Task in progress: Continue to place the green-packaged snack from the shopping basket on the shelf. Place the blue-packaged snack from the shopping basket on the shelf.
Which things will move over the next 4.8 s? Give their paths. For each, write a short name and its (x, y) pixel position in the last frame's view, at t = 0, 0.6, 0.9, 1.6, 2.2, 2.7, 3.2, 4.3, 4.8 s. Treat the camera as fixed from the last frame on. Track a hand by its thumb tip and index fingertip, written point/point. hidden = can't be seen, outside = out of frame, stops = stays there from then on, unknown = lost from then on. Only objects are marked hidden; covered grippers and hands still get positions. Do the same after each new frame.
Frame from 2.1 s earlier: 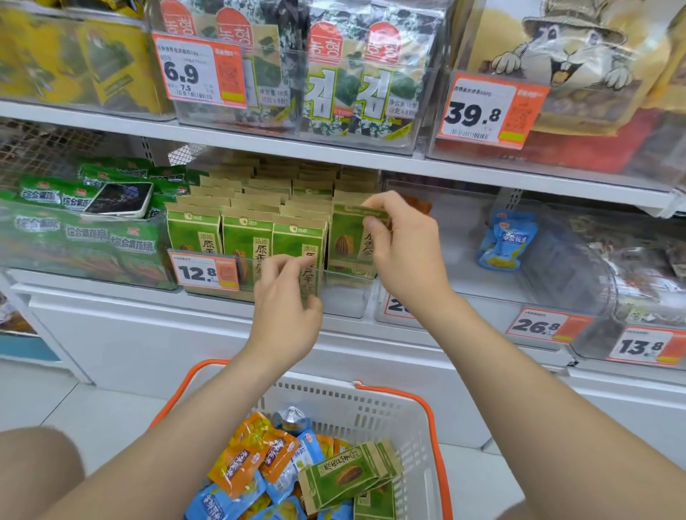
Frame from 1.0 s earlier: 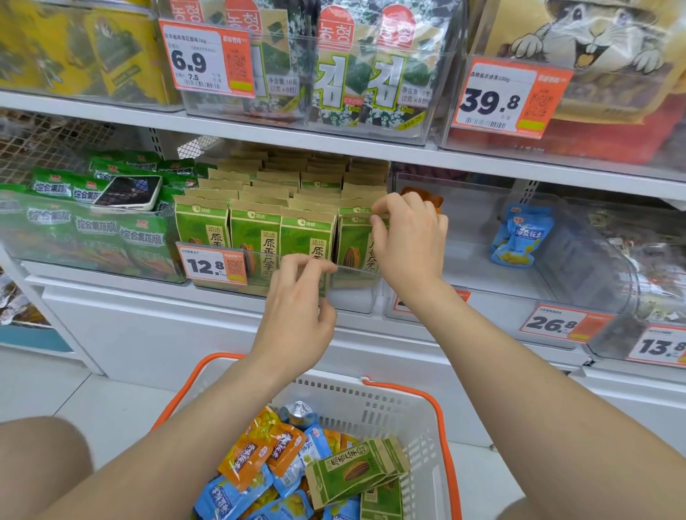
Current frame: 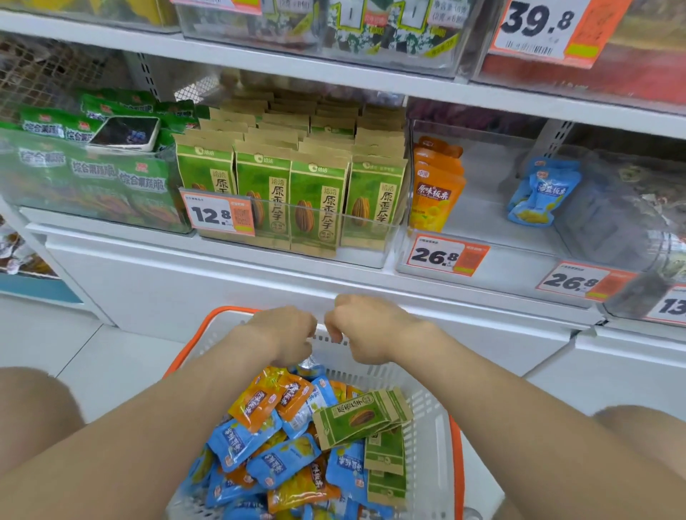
blue chestnut pouch: (308, 369) (308, 369) (321, 361) (308, 401) (310, 388) (318, 389) (373, 349) (532, 195) (530, 210)
left hand: (306, 342)/(308, 333) (283, 384)/(309, 363) (290, 387)/(299, 379) (297, 364)/(327, 358) (283, 430)/(330, 407) (296, 419)/(326, 392) (355, 373)/(360, 363) (531, 208)/(527, 200) (527, 220)/(521, 209)
right hand: (357, 337)/(337, 336) (352, 364)/(344, 366) (354, 363)/(346, 355) (381, 365)/(371, 360) (383, 376)/(369, 369) (375, 369)/(363, 362) (404, 352)/(412, 346) (602, 201)/(586, 201) (631, 200)/(670, 179)

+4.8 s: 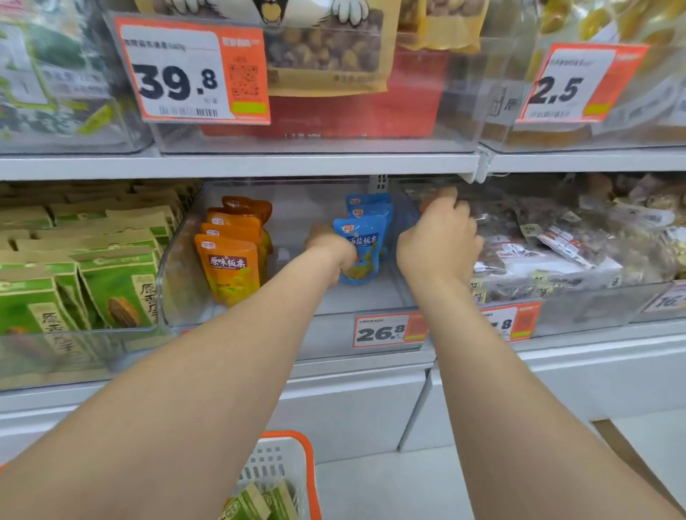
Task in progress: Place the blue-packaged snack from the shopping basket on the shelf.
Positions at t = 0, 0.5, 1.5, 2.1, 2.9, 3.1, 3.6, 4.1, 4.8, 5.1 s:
blue chestnut pouch: (360, 247) (375, 240) stops
blue chestnut pouch: outside outside outside outside outside outside (185, 476) (196, 438) (327, 228) (362, 258)
left hand: (357, 260)/(350, 249) (371, 250)/(341, 234) outside outside outside outside (178, 509)/(181, 472) (187, 459)/(177, 439) (318, 249)/(305, 234) (360, 272)/(338, 255)
right hand: (419, 230)/(446, 202) (414, 239)/(431, 214) outside outside outside outside (200, 484)/(188, 446) (197, 442)/(191, 400) (374, 254)/(358, 236) (422, 246)/(408, 222)

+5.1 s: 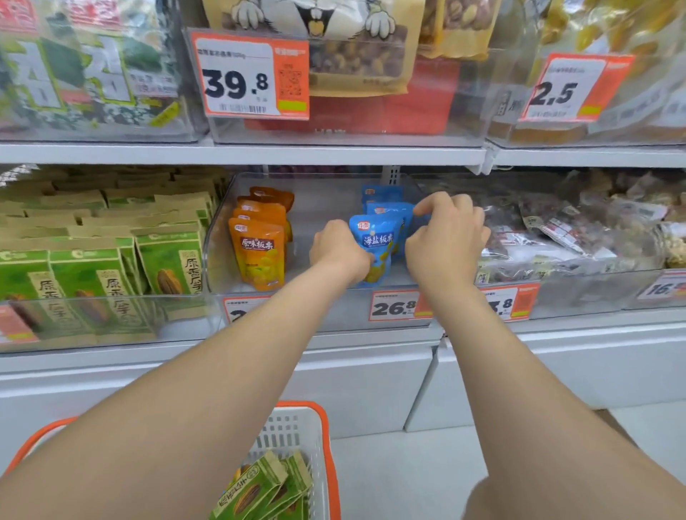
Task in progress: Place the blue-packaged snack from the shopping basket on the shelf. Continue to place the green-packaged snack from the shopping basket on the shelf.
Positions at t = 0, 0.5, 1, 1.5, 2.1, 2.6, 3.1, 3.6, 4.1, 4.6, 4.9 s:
blue chestnut pouch: (376, 246) (387, 234) (391, 233) stops
green sunflower seed packet: (249, 490) (249, 490) (249, 490) (249, 490) (249, 490) (276, 481) (268, 486) (242, 405) (242, 387) (231, 373) (220, 366)
left hand: (375, 256)/(354, 241) (377, 240)/(371, 236) (383, 239)/(368, 229) (328, 244)/(331, 238) (230, 455)/(221, 469) outside/(240, 488) outside/(243, 488) (199, 455)/(206, 393) (198, 403)/(213, 381) (168, 372)/(207, 372) (164, 369)/(199, 364)
right hand: (433, 232)/(420, 210) (431, 235)/(435, 207) (430, 240)/(428, 213) (357, 245)/(338, 240) (253, 462)/(248, 449) (238, 448)/(235, 436) (246, 432)/(240, 426) (220, 464)/(236, 411) (194, 415)/(228, 402) (202, 414)/(226, 371) (189, 410)/(210, 358)

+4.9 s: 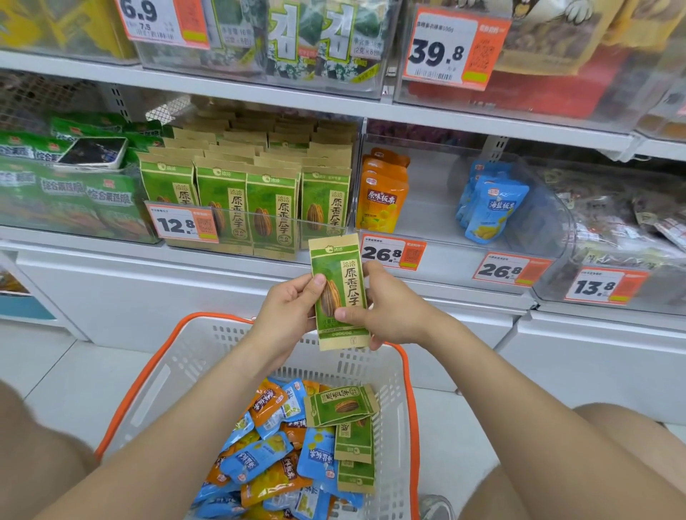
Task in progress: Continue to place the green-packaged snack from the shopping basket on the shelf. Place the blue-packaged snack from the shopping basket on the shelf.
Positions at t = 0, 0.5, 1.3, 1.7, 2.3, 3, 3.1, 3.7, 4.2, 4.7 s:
green sunflower seed packet: (340, 292) (338, 241) (319, 217) stops
blue chestnut pouch: (318, 457) (318, 457) (318, 457) (318, 457) (318, 457) (325, 443) (321, 441) (315, 389) (342, 322) (361, 287)
left hand: (321, 278)/(341, 282) (313, 249)/(321, 236) (276, 261)/(283, 211) (277, 269)/(281, 230) (298, 407)/(304, 409) (313, 444)/(318, 435) (306, 435)/(314, 424) (317, 354)/(322, 341) (328, 282)/(327, 288) (347, 270)/(352, 264)
right hand: (337, 312)/(350, 278) (350, 220)/(355, 207) (329, 192)/(328, 176) (329, 219)/(324, 213) (337, 364)/(337, 366) (340, 373)/(331, 367) (342, 371)/(333, 366) (351, 374)/(329, 360) (339, 327)/(336, 313) (366, 285)/(357, 271)

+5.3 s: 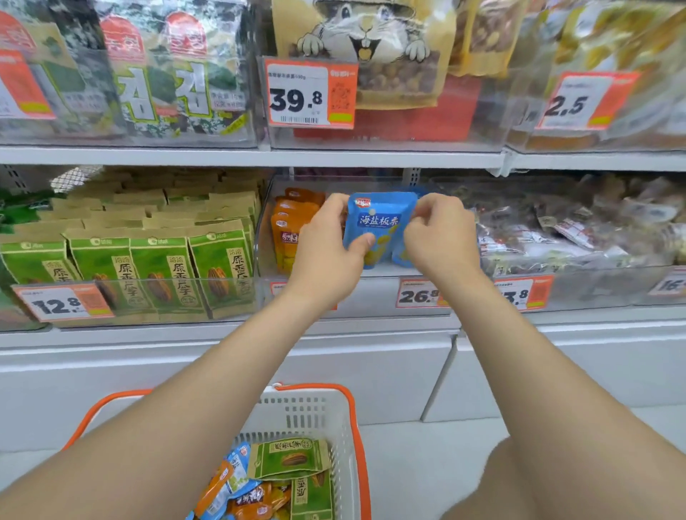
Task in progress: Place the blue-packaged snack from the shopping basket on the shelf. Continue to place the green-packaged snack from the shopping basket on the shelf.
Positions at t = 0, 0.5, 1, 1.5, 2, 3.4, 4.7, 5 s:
blue chestnut pouch: (376, 226) (418, 250) (419, 238) (409, 243) stops
green sunflower seed packet: (288, 458) (288, 458) (288, 458) (288, 458) (288, 458) (284, 446) (234, 334) (209, 262)
left hand: (369, 236)/(361, 211) (417, 260)/(397, 242) (409, 241)/(401, 232) (394, 235)/(383, 221) (283, 322)/(279, 315) (261, 438)/(264, 441) (178, 306)/(178, 370) (152, 287)/(172, 316)
right hand: (426, 228)/(407, 220) (472, 227)/(474, 206) (471, 225)/(470, 208) (426, 228)/(414, 223) (305, 335)/(302, 343) (272, 392)/(273, 389) (263, 309)/(255, 290) (224, 264)/(209, 218)

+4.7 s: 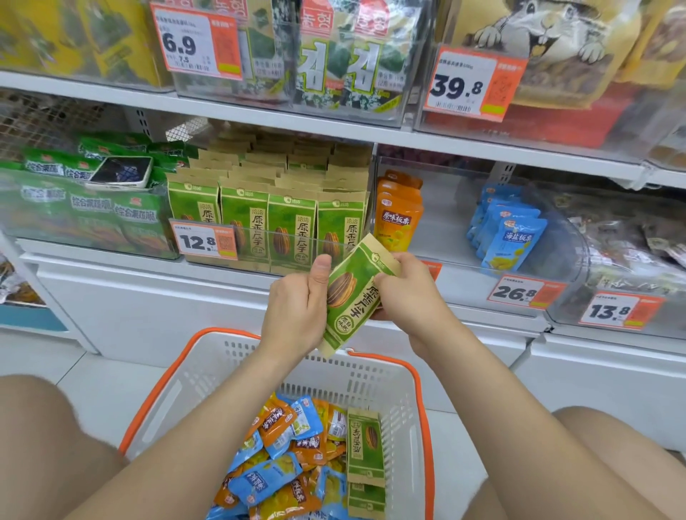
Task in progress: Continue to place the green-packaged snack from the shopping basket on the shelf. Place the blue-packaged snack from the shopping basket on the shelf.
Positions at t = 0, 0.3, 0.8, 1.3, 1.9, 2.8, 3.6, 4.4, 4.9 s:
green sunflower seed packet: (355, 293) (358, 226) (343, 208) (333, 238) (338, 240) stops
blue chestnut pouch: (265, 479) (265, 479) (265, 479) (265, 479) (265, 479) (285, 472) (352, 403) (375, 317) (404, 270)
left hand: (324, 259)/(316, 313) (299, 239)/(309, 267) (304, 272)/(313, 242) (300, 270)/(313, 252) (300, 282)/(312, 271) (275, 491)/(283, 459) (328, 398)/(357, 397) (351, 316)/(367, 316) (412, 278)/(404, 260)
right hand: (380, 277)/(374, 258) (371, 229)/(373, 187) (359, 209)/(348, 175) (341, 226)/(347, 228) (370, 232)/(361, 226) (351, 410)/(334, 403) (367, 373)/(376, 376) (382, 352)/(377, 329) (426, 287)/(407, 272)

